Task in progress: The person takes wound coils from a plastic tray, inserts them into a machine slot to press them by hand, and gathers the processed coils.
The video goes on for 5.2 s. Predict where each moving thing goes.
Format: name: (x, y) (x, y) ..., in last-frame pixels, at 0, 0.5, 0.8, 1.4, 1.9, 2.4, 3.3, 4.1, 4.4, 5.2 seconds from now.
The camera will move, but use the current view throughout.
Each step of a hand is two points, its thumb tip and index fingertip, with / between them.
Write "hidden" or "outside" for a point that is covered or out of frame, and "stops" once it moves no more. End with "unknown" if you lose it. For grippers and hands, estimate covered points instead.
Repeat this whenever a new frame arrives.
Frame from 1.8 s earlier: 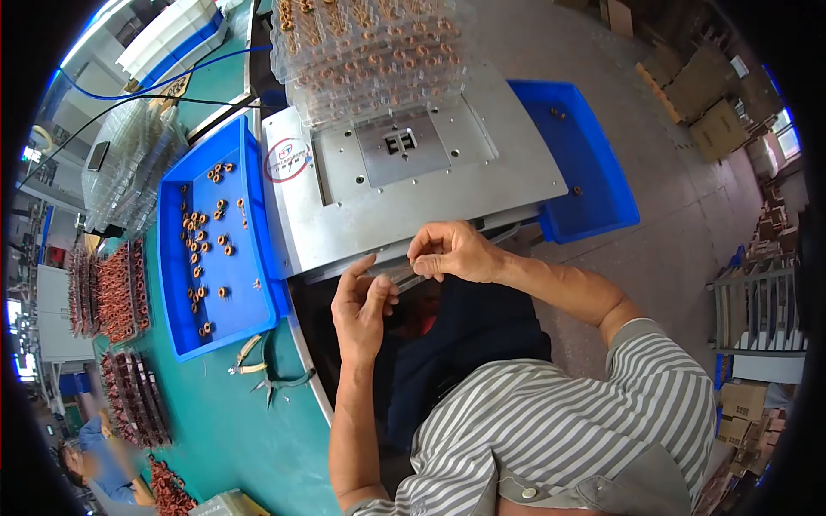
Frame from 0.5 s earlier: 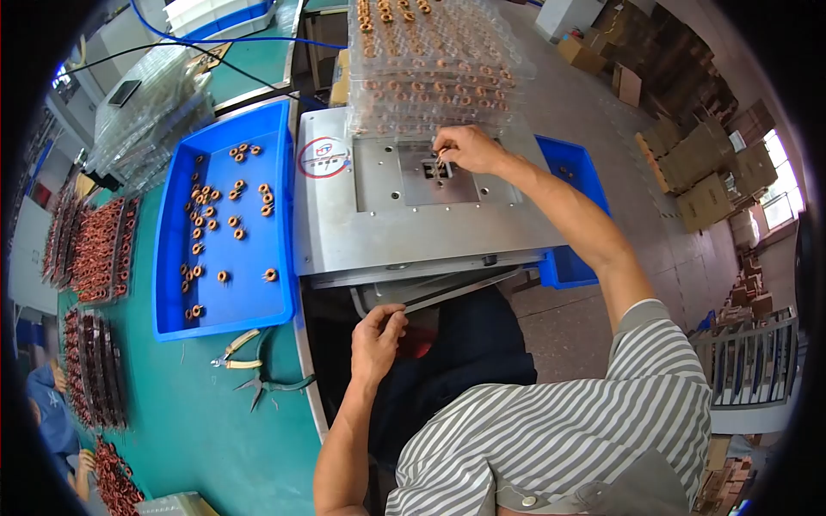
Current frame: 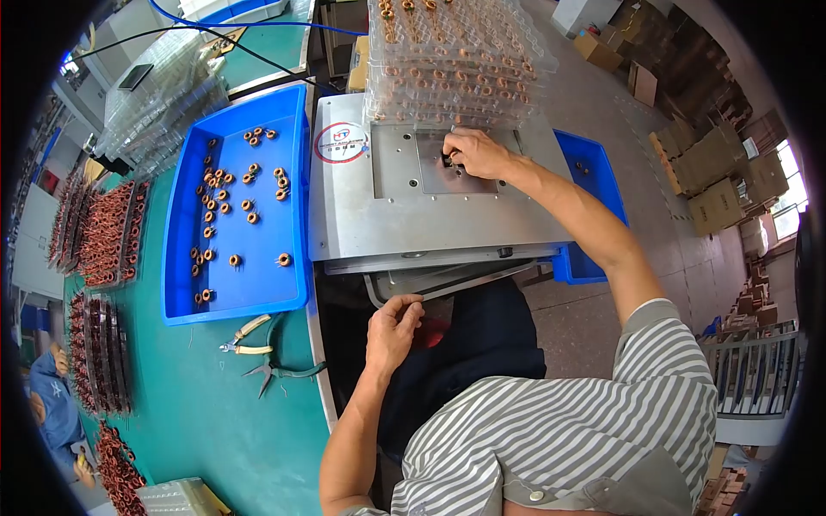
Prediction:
copper wound ring coil: (449, 159) (454, 162) (481, 147) (467, 125) (454, 106) (460, 112) (454, 124) (445, 120) stops
copper wound ring coil: hidden hidden hidden (434, 2) (430, 5) (517, 124) (499, 147) (468, 140) (468, 141) (455, 158)
left hand: (419, 305)/(419, 300) (450, 286)/(449, 277) (450, 177)/(449, 164) (462, 147)/(458, 142) (458, 122)/(456, 119) (460, 133)/(460, 120) (447, 136)/(444, 126) stops
right hand: (454, 158)/(450, 152) (453, 161)/(450, 156) (469, 156)/(464, 148) (454, 3)/outside outside (512, 116)/(512, 114) (502, 144)/(496, 144) (468, 128)/(467, 144) (468, 130)/(467, 145) (454, 154)/(459, 152)

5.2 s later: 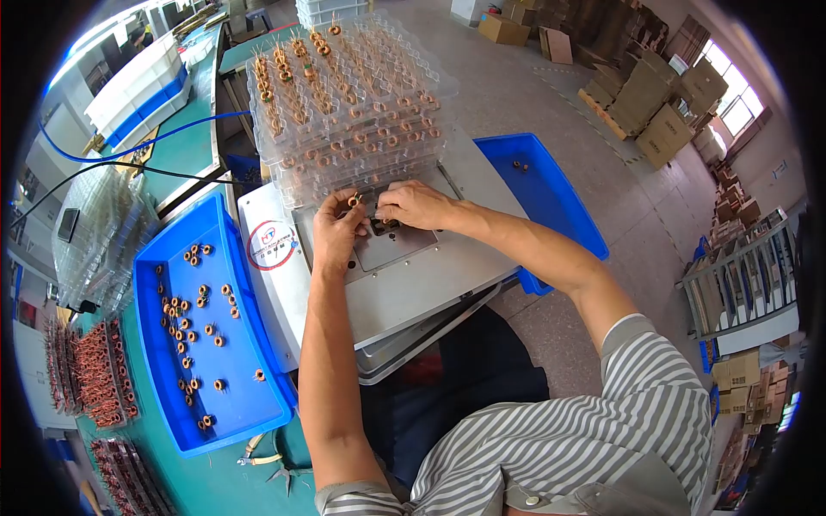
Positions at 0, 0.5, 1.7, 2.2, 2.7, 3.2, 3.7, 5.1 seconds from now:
copper wound ring coil: (353, 201) (353, 200) (363, 253) (363, 253) (363, 253) (363, 255) hidden hidden
copper wound ring coil: (324, 50) (324, 50) (324, 50) (324, 50) (324, 50) (320, 45) (321, 35) (373, 236)
right hand: (381, 219)/(385, 213) (377, 225)/(381, 216) (391, 179)/(393, 175) (367, 44)/(369, 40) (322, 48)/(339, 36) (319, 41)/(332, 32) (329, 38)/(336, 35) (375, 242)/(375, 243)

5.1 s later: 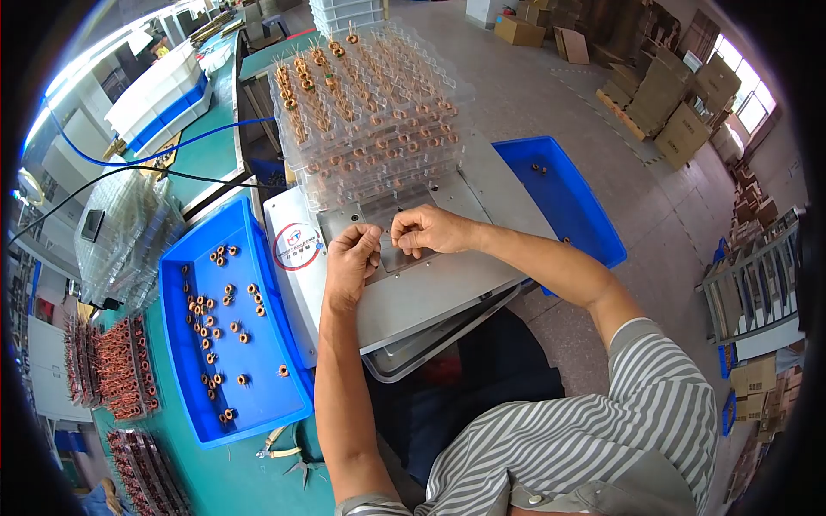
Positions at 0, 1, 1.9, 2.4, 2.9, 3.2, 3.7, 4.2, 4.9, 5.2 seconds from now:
copper wound ring coil: (395, 239) (410, 209) (403, 229) (397, 217) (390, 203) (393, 205) (394, 208) (387, 204) stops
copper wound ring coil: (352, 39) (352, 39) (352, 39) (352, 39) (353, 38) (353, 39) (432, 125) (433, 200) (412, 208) (409, 210)
left hand: (375, 227)/(378, 231) (364, 216)/(367, 223) (367, 218)/(369, 223) (405, 225)/(399, 216) (394, 208)/(394, 206) (403, 214)/(400, 205) (404, 216)/(400, 199) (395, 211)/(392, 198) stops
right hand: (397, 244)/(397, 245) (412, 216)/(409, 208) (407, 229)/(402, 225) (416, 165)/(408, 155) (354, 33)/(361, 36) (352, 29)/(356, 34) (429, 111)/(425, 118) (432, 209)/(429, 201) (414, 214)/(411, 205) (412, 214)/(407, 206)

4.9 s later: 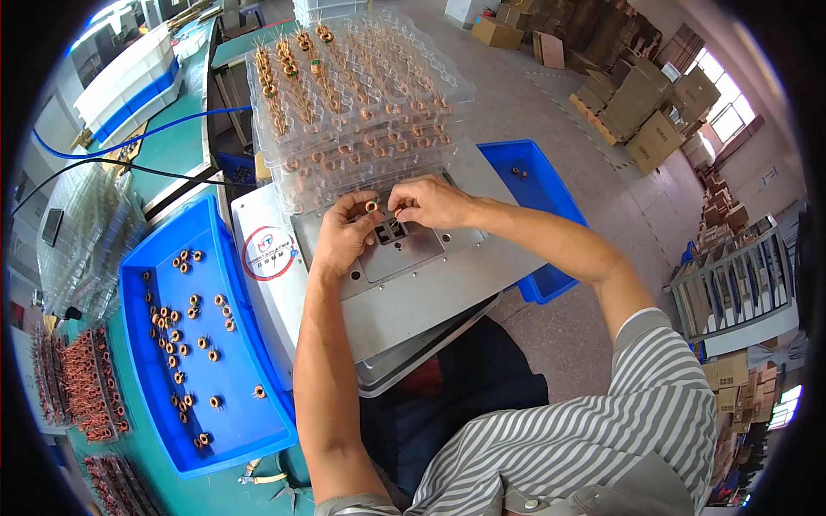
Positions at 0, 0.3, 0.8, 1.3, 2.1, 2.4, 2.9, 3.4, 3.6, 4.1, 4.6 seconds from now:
copper wound ring coil: (370, 206) (371, 206) (370, 205) (368, 205) (351, 215) (352, 217) (354, 221) (357, 225) hidden hidden hidden
copper wound ring coil: (399, 213) (395, 215) (396, 217) (385, 232) (386, 229) (382, 225) hidden hidden hidden hidden hidden
copper coil with green core: (315, 67) (315, 67) (315, 67) (315, 67) (315, 67) (315, 67) (313, 55) (415, 199) (423, 206) (415, 220) (414, 225)
left hand: (379, 213)/(373, 198) (379, 213)/(373, 197) (379, 213)/(374, 197) (375, 212)/(372, 196) (380, 208)/(368, 213) (391, 227)/(383, 215) (388, 224)/(384, 218) (352, 196)/(359, 192) (362, 200)/(364, 188) (383, 213)/(389, 200) (387, 215)/(397, 211)
right hand: (400, 219)/(397, 209) (398, 219)/(393, 210) (398, 221)/(394, 212) (394, 231)/(389, 224) (394, 225)/(389, 218) (354, 72)/(352, 65) (311, 50)/(315, 48) (419, 202)/(414, 195) (427, 203)/(421, 201) (409, 207)/(403, 218) (406, 212)/(406, 228)

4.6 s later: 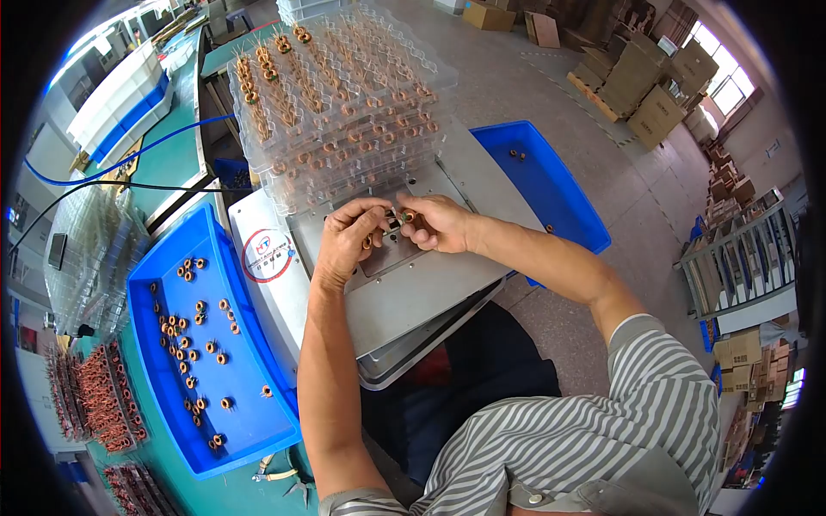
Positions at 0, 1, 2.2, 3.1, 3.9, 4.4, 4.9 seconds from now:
copper coil with green core: (407, 217) (400, 214) (384, 202) (383, 223) (380, 220) hidden hidden
right hand: (398, 204)/(399, 220) (402, 212)/(400, 214) (386, 211)/(382, 202) (388, 225)/(385, 219) (349, 157)/(349, 148) (266, 74)/(285, 57) (263, 71)/(282, 53)

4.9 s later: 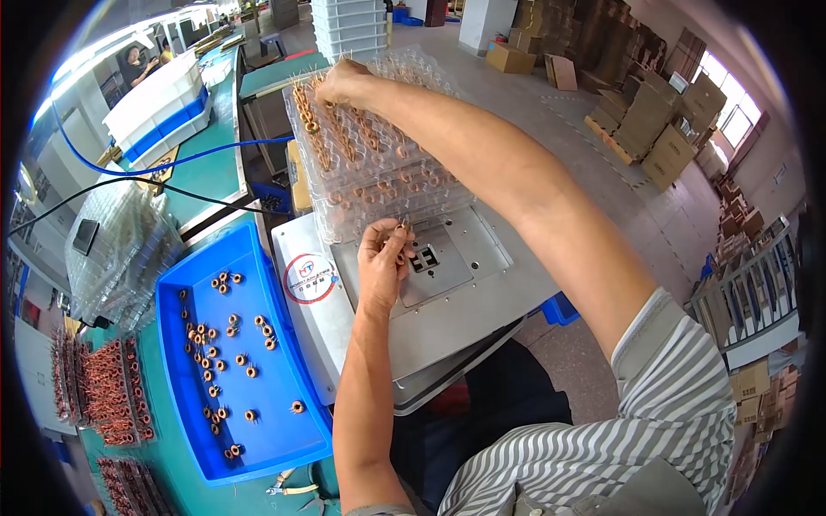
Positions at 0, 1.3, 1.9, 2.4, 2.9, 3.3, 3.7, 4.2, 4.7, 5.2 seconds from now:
copper wound ring coil: (323, 99) (430, 249) (424, 248) (430, 250) (427, 251) (449, 232) (437, 236) (425, 244) (418, 261) (421, 264)
left hand: (401, 229)/(398, 223) (420, 242)/(421, 236) (414, 236)/(417, 239) (420, 237)/(422, 236) (414, 233)/(417, 237) (381, 220)/(398, 229) (384, 222)/(399, 230) stops
right hand: (320, 103)/(337, 88) (433, 247)/(431, 241) (424, 251)/(426, 242) (431, 257)/(432, 248) (429, 257)/(428, 248) (443, 238)/(442, 230) (439, 243)/(434, 235) (428, 247)/(421, 242) (426, 260)/(419, 255) (429, 260)/(421, 256)

